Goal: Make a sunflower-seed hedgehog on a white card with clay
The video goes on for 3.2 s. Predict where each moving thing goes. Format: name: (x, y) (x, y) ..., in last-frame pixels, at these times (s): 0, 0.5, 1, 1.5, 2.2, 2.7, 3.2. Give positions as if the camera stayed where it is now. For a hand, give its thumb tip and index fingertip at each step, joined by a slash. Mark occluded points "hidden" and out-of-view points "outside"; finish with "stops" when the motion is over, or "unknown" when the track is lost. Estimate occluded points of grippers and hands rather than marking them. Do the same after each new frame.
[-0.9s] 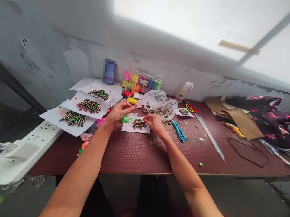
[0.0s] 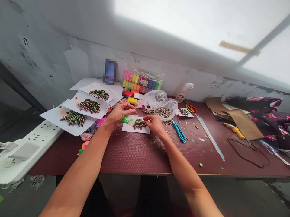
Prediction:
right hand: (145, 121)/(141, 120) (144, 121)/(143, 120) (144, 119)/(142, 121) (146, 119)/(146, 124) (144, 119)/(144, 124) stops

